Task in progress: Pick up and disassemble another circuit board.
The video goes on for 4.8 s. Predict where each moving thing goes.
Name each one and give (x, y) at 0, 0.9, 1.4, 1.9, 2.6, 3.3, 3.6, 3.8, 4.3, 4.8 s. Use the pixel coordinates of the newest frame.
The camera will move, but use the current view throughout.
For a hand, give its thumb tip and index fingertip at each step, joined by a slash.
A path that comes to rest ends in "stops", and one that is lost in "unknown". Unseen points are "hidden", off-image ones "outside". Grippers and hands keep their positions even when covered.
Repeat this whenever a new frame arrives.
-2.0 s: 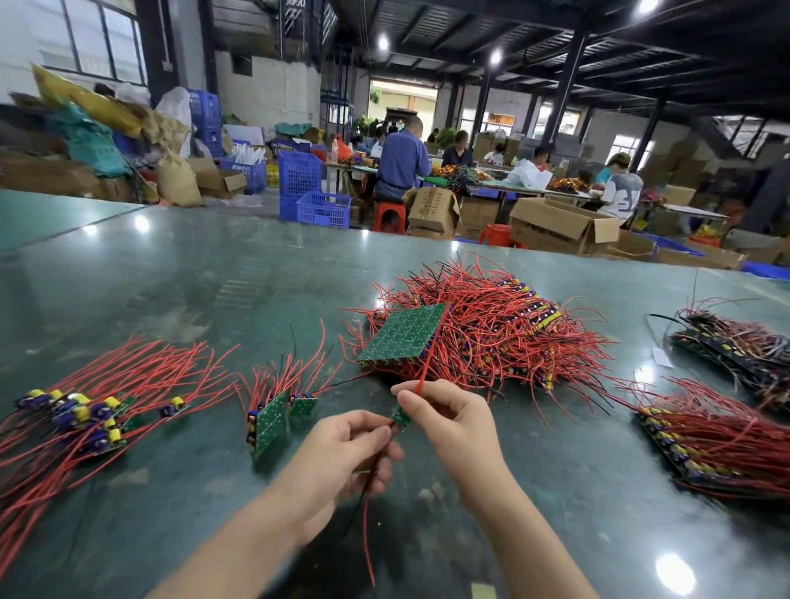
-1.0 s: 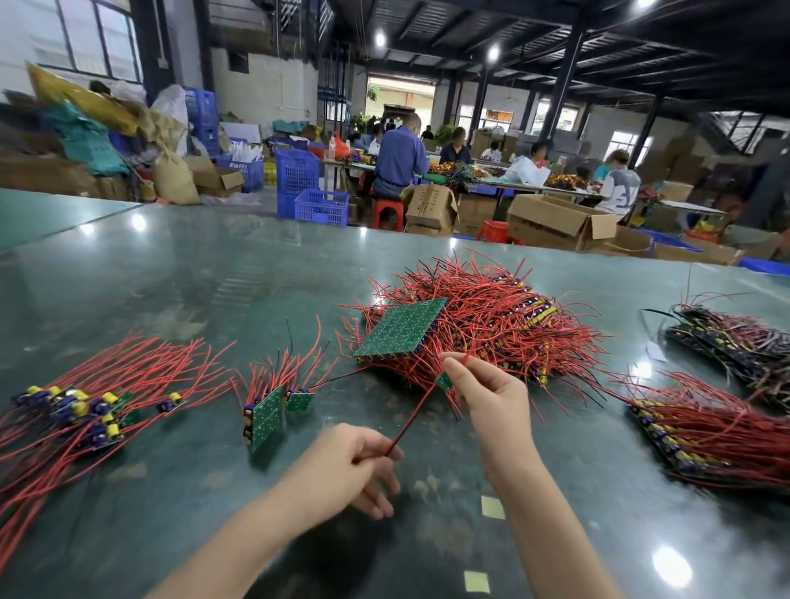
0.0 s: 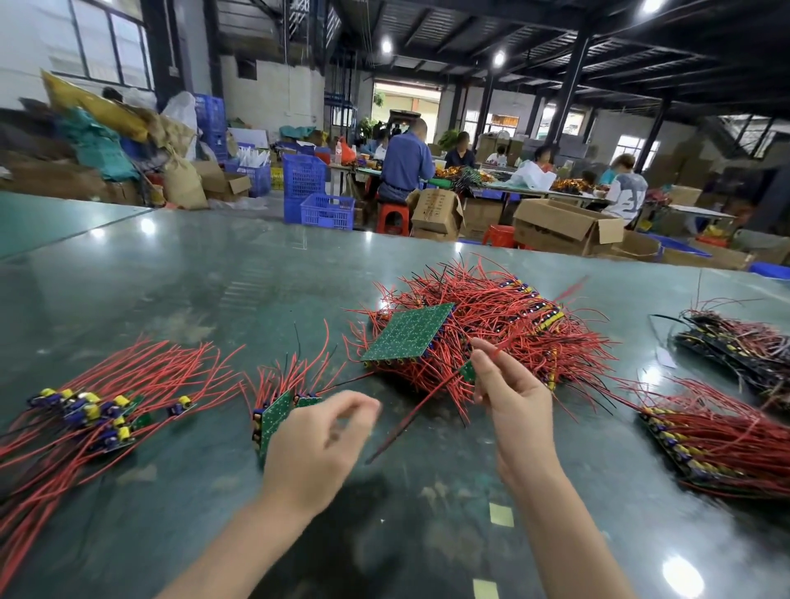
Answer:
small wired circuit module: (469, 371) (162, 367) (160, 396) stops
small wired circuit module: (314, 403) (314, 403) (325, 408) (337, 414) (384, 401) (383, 402) (383, 403) (392, 393) (394, 397) (383, 408)
small wired circuit module: (302, 403) (302, 403) (316, 410) (329, 418) (370, 405) (368, 402) (367, 402) (360, 395) (363, 440) (363, 440)
left hand: (381, 407)/(383, 415) (169, 377)/(157, 361) (285, 448)/(302, 425) (327, 415)/(340, 409) (371, 411)/(369, 393) (370, 421)/(371, 393) (370, 419)/(369, 392) (367, 408)/(361, 385) (343, 433)/(366, 388) (376, 409)/(378, 388)
right hand: (472, 354)/(468, 343) (396, 408)/(382, 400) (388, 418)/(373, 411) (381, 429)/(365, 422) (377, 406)/(381, 396) (380, 414)/(377, 399) (379, 413)/(380, 401) (387, 405)/(388, 398) (393, 390)/(387, 391) (373, 410)/(368, 402)

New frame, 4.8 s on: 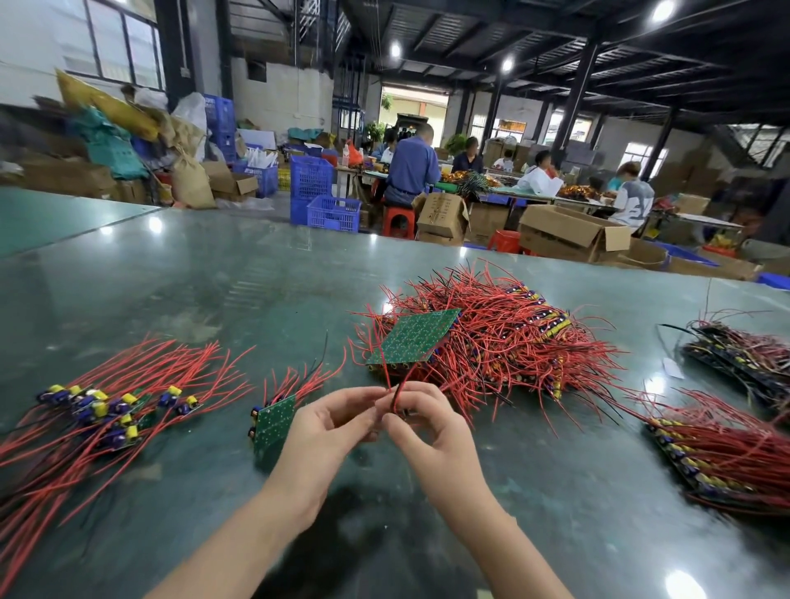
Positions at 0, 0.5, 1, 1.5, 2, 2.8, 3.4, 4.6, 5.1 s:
small wired circuit module: (390, 414) (386, 405) (392, 418) (396, 431) (403, 440) (412, 450) (389, 422) (399, 406) (423, 395)
left hand: (383, 414)/(385, 393) (378, 415)/(379, 399) (383, 417)/(395, 415) (394, 445)/(410, 434) (405, 454)/(418, 451) (415, 464)/(425, 463) (400, 446)/(414, 446) (396, 418)/(407, 441) (405, 426)/(417, 454)
right hand: (380, 416)/(375, 408) (391, 407)/(389, 399) (397, 409)/(378, 397) (394, 412)/(386, 406) (402, 411)/(398, 408) (470, 368)/(469, 359) (385, 414)/(387, 413) (404, 395)/(399, 399) (428, 383)/(421, 388)

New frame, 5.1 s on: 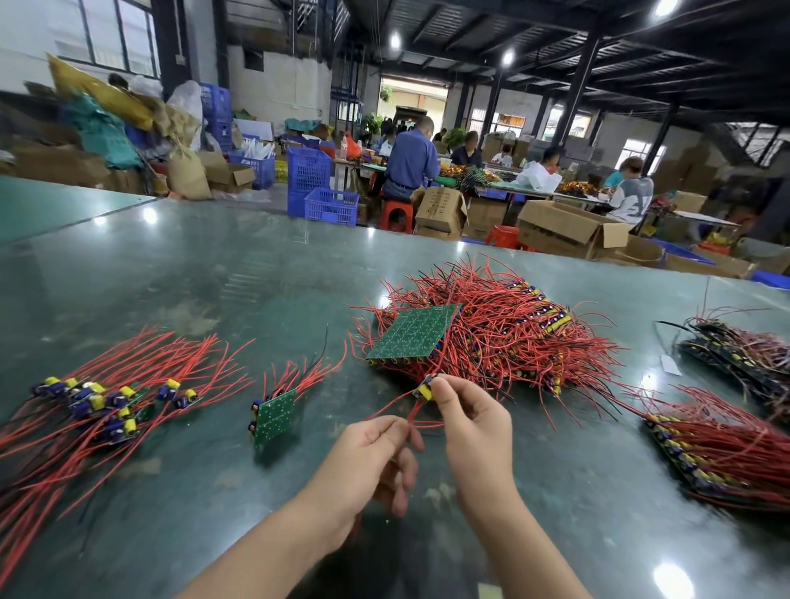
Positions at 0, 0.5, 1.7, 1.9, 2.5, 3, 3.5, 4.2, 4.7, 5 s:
small wired circuit module: (426, 390) (452, 378) (390, 409) (334, 358) (251, 377) (184, 393) stops
small wired circuit module: hidden hidden hidden (366, 441) (362, 445) (394, 421) (392, 423) (398, 431) (393, 442) (399, 458)
left hand: (407, 422)/(419, 449) (417, 434)/(425, 461) (385, 406)/(407, 404) (325, 360)/(345, 355) (185, 369)/(171, 341) (363, 399)/(391, 425) (383, 423)/(394, 409) (392, 447)/(396, 428) (400, 437)/(398, 430) (406, 453)/(402, 448)
right hand: (430, 378)/(424, 383) (458, 370)/(452, 370) (400, 395)/(387, 383) (406, 401)/(399, 389) (379, 439)/(365, 419) (413, 408)/(391, 400) (393, 408)/(391, 397) (396, 405)/(394, 410) (387, 406)/(387, 402) (396, 400)/(403, 394)

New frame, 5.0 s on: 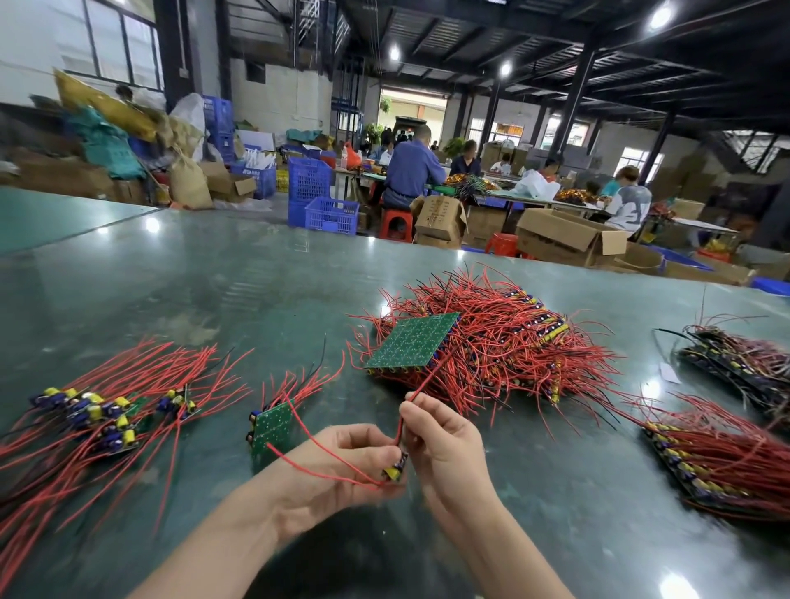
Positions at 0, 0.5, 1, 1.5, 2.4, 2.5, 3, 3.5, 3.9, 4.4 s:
small wired circuit module: (395, 468) (395, 481) (389, 452) (389, 456) (369, 415) (374, 418) (374, 416) (364, 409) stops
left hand: (402, 464)/(398, 458) (407, 483)/(399, 474) (389, 443)/(396, 443) (396, 451)/(397, 450) (371, 414)/(370, 414) (375, 418)/(373, 416) (375, 414)/(379, 415) (367, 413)/(365, 411) (363, 406)/(366, 405) (360, 403)/(359, 401)
right hand: (393, 410)/(399, 404) (451, 385)/(460, 376) (388, 421)/(383, 413) (393, 415)/(398, 416) (363, 432)/(368, 438) (359, 441)/(368, 435) (373, 447)/(356, 444) (349, 446)/(386, 451) (360, 447)/(366, 465) (355, 438)/(354, 451)

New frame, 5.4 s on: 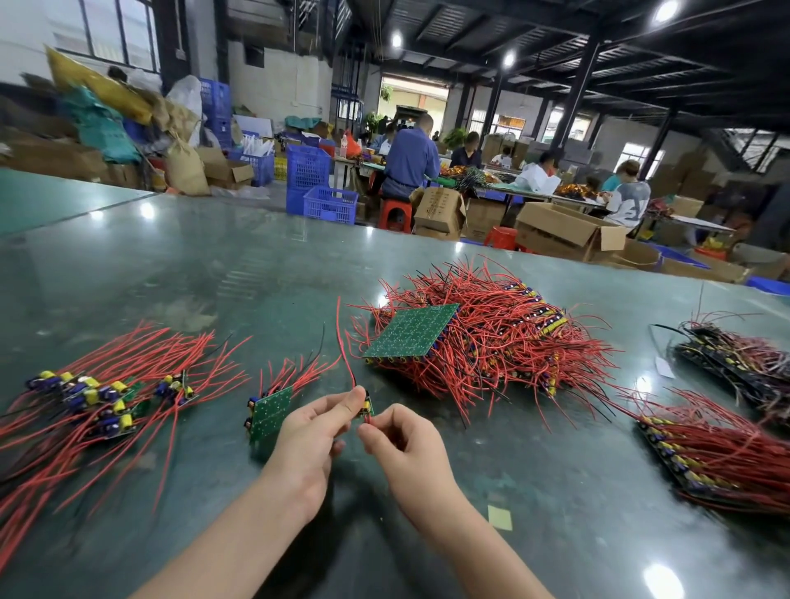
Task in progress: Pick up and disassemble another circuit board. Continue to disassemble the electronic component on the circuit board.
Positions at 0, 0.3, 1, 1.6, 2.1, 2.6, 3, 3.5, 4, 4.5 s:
small wired circuit module: (364, 405) (360, 392) (322, 370) (289, 357) (194, 330) (194, 359) (217, 363) hidden hidden hidden
green circuit board section with red wires: (268, 415) (268, 415) (268, 415) (268, 415) (268, 415) (268, 415) (268, 415) (268, 415) (333, 407) (350, 413)
left hand: (365, 392)/(359, 400) (357, 386)/(357, 391) (323, 362)/(320, 370) (284, 343)/(287, 357) (206, 314)/(202, 325) (194, 364)/(185, 341) (182, 349)/(170, 320) (262, 357)/(255, 373) (351, 409)/(345, 394) (352, 427)/(362, 395)
right hand: (353, 424)/(364, 438) (359, 417)/(359, 423) (348, 421)/(355, 437) (342, 426)/(357, 447) (405, 413)/(412, 447) (367, 432)/(385, 464) (361, 435)/(380, 465) (358, 435)/(380, 463) (362, 410)/(339, 430) (362, 412)/(356, 418)

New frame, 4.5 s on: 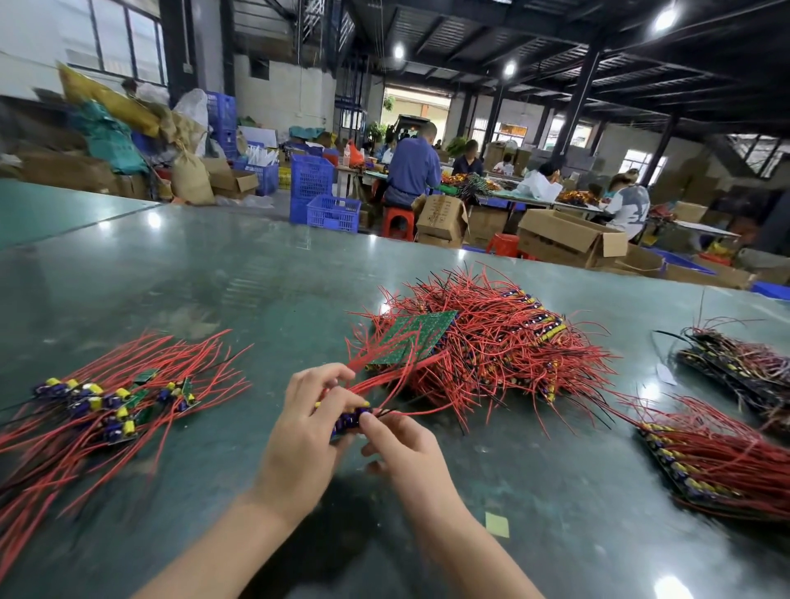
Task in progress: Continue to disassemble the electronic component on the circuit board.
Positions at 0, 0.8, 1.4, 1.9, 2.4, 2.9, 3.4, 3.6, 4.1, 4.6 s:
green circuit board section with red wires: (346, 419) (385, 412) (384, 416) (380, 426) (376, 432) (372, 434) (369, 433) (335, 413) (381, 412) (380, 415)
left hand: (349, 433)/(359, 401) (366, 412)/(367, 402) (367, 406)/(376, 399) (368, 417)/(383, 410) (365, 411)/(376, 419) (364, 417)/(379, 418) (356, 415)/(374, 417) (332, 404)/(347, 404) (397, 428)/(387, 402) (374, 419)/(369, 397)
right hand: (359, 419)/(353, 424) (385, 407)/(384, 400) (384, 410)/(382, 410) (383, 421)/(383, 422) (379, 427)/(375, 427) (379, 430)/(375, 431) (376, 431)/(370, 424) (398, 406)/(393, 404) (386, 407)/(377, 404) (383, 409)/(379, 412)

